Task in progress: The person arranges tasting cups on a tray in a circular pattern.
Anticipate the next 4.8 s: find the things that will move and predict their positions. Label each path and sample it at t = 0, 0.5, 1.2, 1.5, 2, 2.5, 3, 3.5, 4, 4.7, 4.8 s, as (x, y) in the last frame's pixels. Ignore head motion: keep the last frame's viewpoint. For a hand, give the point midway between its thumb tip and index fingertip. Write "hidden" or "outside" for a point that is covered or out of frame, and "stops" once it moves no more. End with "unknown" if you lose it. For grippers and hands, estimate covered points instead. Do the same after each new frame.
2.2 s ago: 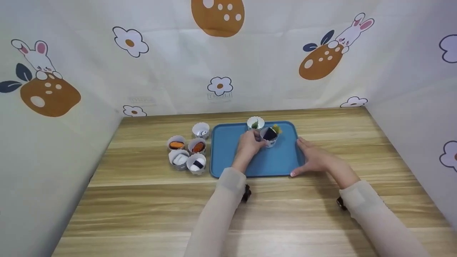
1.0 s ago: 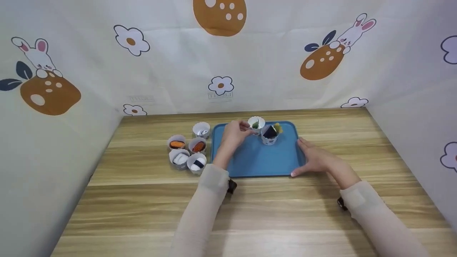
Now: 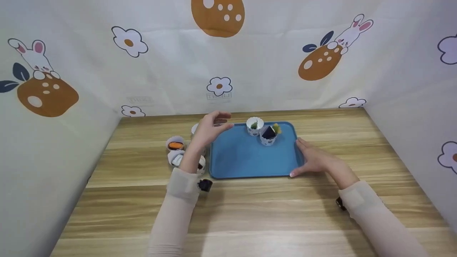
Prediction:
left hand: (229, 122) (215, 122) (191, 129) (182, 135) (172, 144) (169, 149) (168, 154) (172, 158) (174, 160) stops

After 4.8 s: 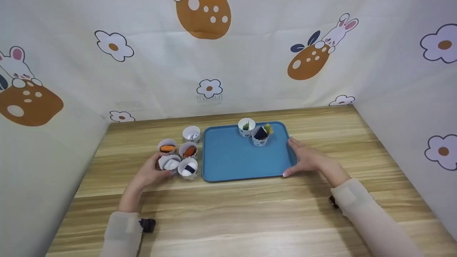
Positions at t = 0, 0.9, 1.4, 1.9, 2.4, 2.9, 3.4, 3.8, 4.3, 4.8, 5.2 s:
paper cup with white sushi: (170, 164) (166, 161) (164, 158) (166, 154) (169, 151) (175, 148) (184, 146) (193, 144) (208, 142) (224, 140) (235, 141)
left hand: (168, 166) (163, 164) (162, 160) (162, 155) (166, 152) (172, 150) (181, 148) (190, 147) (206, 145) (222, 143) (234, 144)

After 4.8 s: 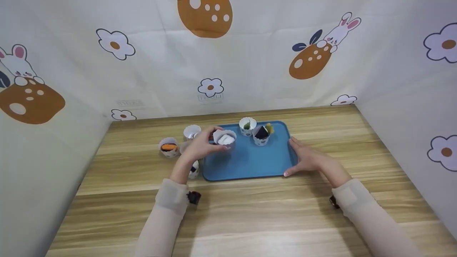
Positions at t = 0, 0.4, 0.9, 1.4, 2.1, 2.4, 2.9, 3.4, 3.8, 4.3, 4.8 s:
paper cup with white sushi: (225, 139) (236, 140) (246, 143) (251, 144) (257, 147) (258, 147) (261, 150) stops
left hand: (222, 142) (235, 143) (245, 145) (249, 147) (254, 149) (256, 150) (259, 152) (258, 152) (257, 150) (256, 149) (250, 148)

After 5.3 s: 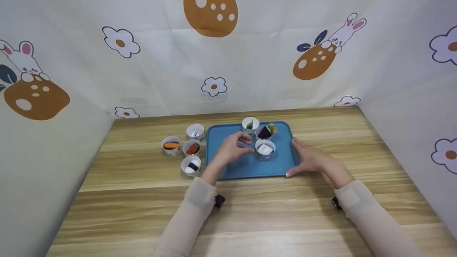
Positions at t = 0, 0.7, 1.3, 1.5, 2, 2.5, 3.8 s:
left hand: (250, 147) (245, 145) (236, 141) (231, 140) (216, 136) (205, 131) (169, 131)

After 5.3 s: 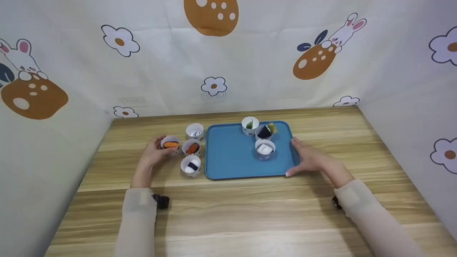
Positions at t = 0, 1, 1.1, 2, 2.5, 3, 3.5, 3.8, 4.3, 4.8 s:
paper cup with orange salmon sushi: (171, 145) (170, 145) (170, 144) (169, 142) (171, 138) (176, 135) (183, 135) (188, 135) (197, 137) (209, 138)
left hand: (166, 144) (168, 146) (167, 145) (165, 142) (168, 139) (173, 137) (180, 135) (185, 136) (194, 137) (206, 139)

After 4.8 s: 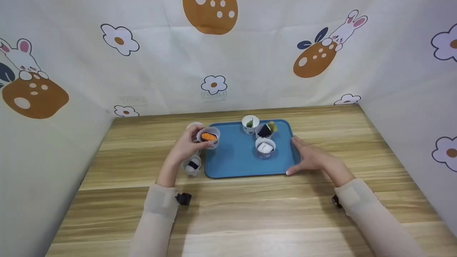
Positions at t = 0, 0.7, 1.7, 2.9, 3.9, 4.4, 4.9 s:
paper cup with orange salmon sushi: (208, 137) (223, 140) (243, 150) (251, 157) stops
left hand: (206, 138) (221, 141) (242, 151) (250, 159) (250, 160) (249, 159) (247, 157)

